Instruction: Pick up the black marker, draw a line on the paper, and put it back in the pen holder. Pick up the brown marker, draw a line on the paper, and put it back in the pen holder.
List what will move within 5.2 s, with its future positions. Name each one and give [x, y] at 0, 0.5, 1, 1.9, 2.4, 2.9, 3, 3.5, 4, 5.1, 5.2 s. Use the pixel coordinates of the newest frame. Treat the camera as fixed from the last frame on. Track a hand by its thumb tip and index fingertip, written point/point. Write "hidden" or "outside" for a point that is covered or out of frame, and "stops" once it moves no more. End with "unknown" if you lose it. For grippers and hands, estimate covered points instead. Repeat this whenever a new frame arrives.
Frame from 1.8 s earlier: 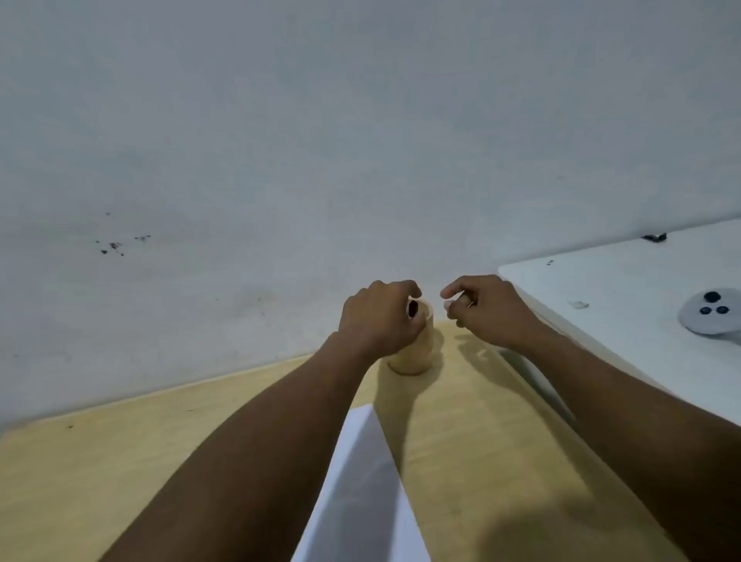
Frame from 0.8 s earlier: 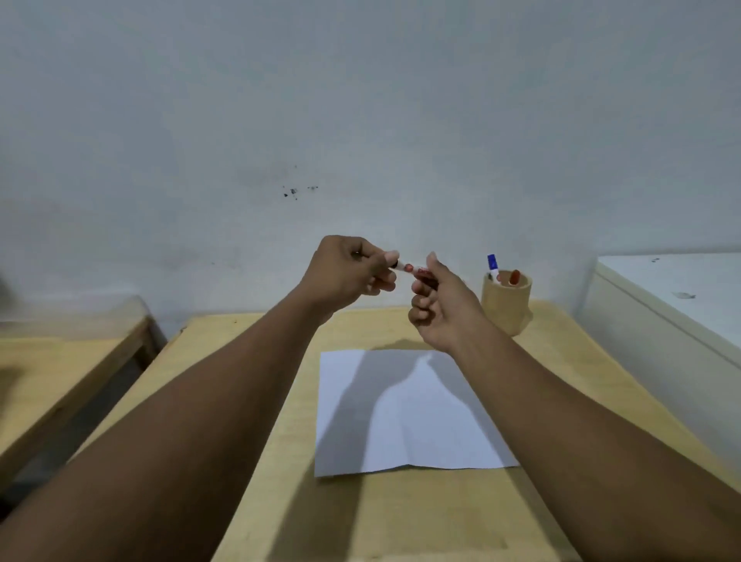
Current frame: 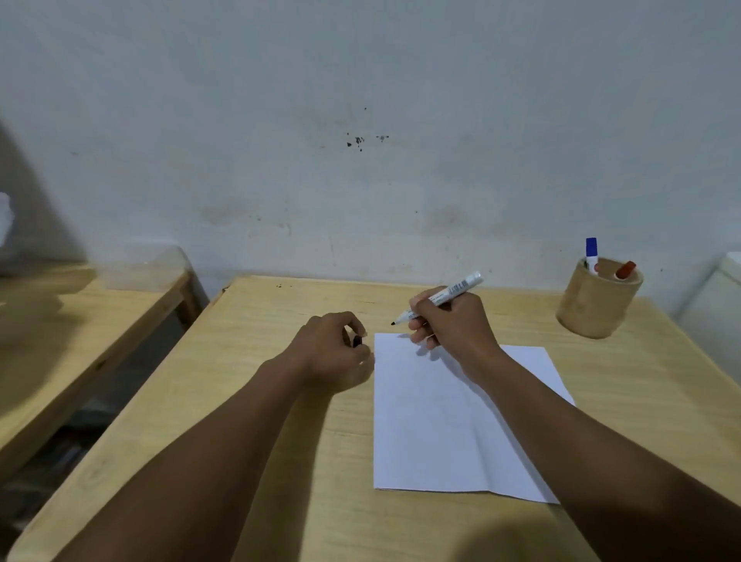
black marker: [440, 298] [418, 316] [419, 317] [550, 245] [609, 252] [598, 235] [600, 250] hidden hidden [613, 274] [613, 274]
reddish-brown marker: [623, 273] [623, 273] [623, 273] [623, 273] [623, 273] [623, 273] [623, 273] [629, 262] [636, 250] [431, 302] [427, 313]
black marker cap: [355, 341] [358, 345] [358, 345] [461, 247] [545, 255] hidden hidden hidden hidden [617, 267] [617, 267]
reddish-brown marker cap: [625, 270] [625, 270] [625, 270] [625, 270] [625, 270] [625, 270] [625, 270] hidden hidden [357, 343] [357, 345]
left hand: [367, 347]/[362, 338] [391, 363]/[364, 325] [391, 364]/[363, 325] [461, 244]/[459, 252] [547, 252]/[538, 262] [582, 217]/[564, 223] [587, 226]/[573, 229] [641, 279]/[644, 269] [654, 216]/[638, 213] [370, 350]/[362, 353] [374, 353]/[364, 349]
right hand: [416, 303]/[413, 309] [390, 328]/[389, 330] [388, 332]/[389, 331] [520, 241]/[510, 244] [570, 242]/[563, 253] [718, 215]/[690, 254] [723, 226]/[701, 260] [693, 267]/[678, 289] [672, 253]/[647, 285] [403, 309]/[407, 313] [403, 319]/[401, 322]

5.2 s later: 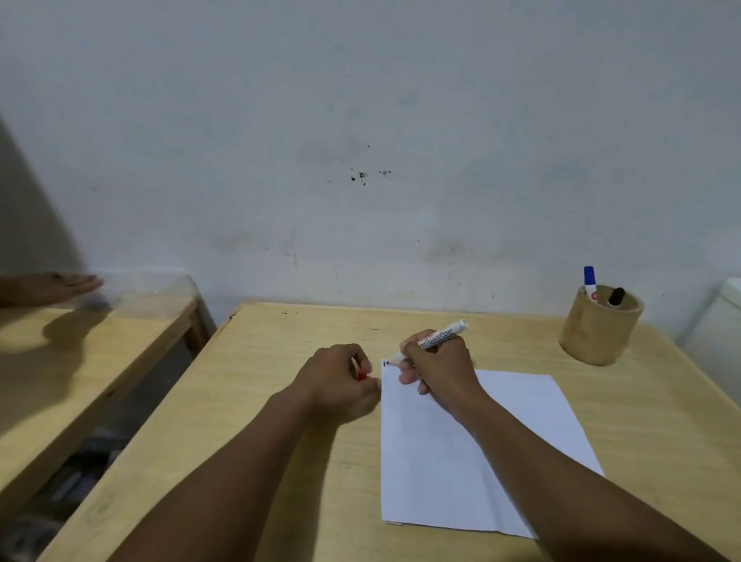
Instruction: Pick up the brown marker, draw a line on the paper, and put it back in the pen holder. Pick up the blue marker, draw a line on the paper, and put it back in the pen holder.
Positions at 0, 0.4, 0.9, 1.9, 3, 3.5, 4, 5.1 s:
reddish-brown marker: [431, 342] [425, 347] [433, 343] [621, 284] [602, 294] stops
blue marker: [591, 289] [591, 289] [591, 289] [591, 289] [585, 285] [582, 288] [518, 261] [447, 318]
reddish-brown marker cap: [361, 374] [362, 374] [362, 372] [560, 282] hidden [603, 290] stops
blue marker cap: [589, 276] [589, 276] [589, 276] [589, 276] hidden hidden [503, 231] [353, 357]
left hand: [379, 382]/[368, 378] [395, 393]/[368, 367] [390, 387]/[369, 368] [564, 275]/[559, 289] [606, 237]/[594, 255] [593, 254]/[594, 264] [504, 211]/[502, 227] [359, 364]/[358, 367]
right hand: [407, 348]/[405, 351] [403, 354]/[400, 358] [408, 351]/[404, 356] [579, 272]/[575, 281] [679, 285]/[664, 306] [680, 292]/[666, 308] [553, 244]/[505, 289] [423, 321]/[416, 330]

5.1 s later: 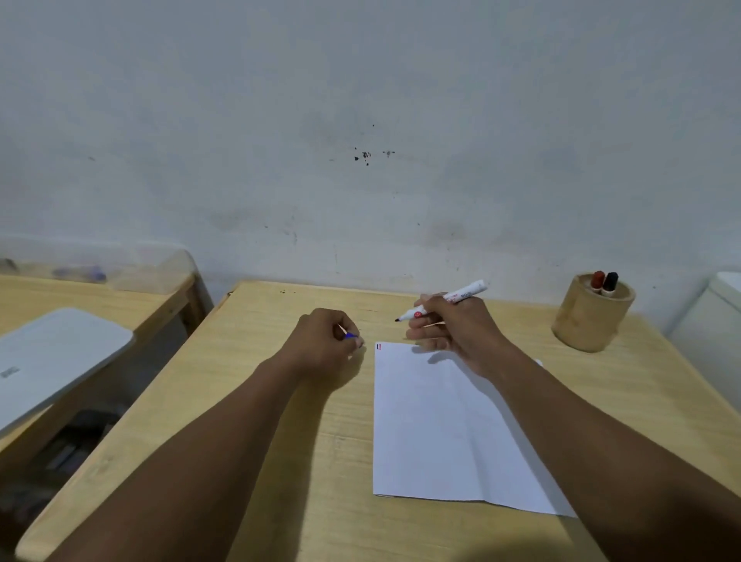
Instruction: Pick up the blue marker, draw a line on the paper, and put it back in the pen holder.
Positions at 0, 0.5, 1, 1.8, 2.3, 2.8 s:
blue marker: [443, 301] [426, 326] [421, 329] [517, 261] [607, 255] [598, 233]
blue marker cap: [350, 336] [365, 343] [362, 346] [428, 256] [551, 245] [568, 208]
left hand: [356, 342]/[355, 345] [367, 353]/[368, 353] [385, 366]/[367, 342] [422, 256]/[426, 255] [541, 249]/[544, 250] [555, 213]/[559, 215]
right hand: [420, 302]/[413, 311] [399, 330]/[398, 335] [394, 338]/[394, 340] [494, 257]/[488, 266] [578, 240]/[572, 252] [657, 226]/[636, 264]

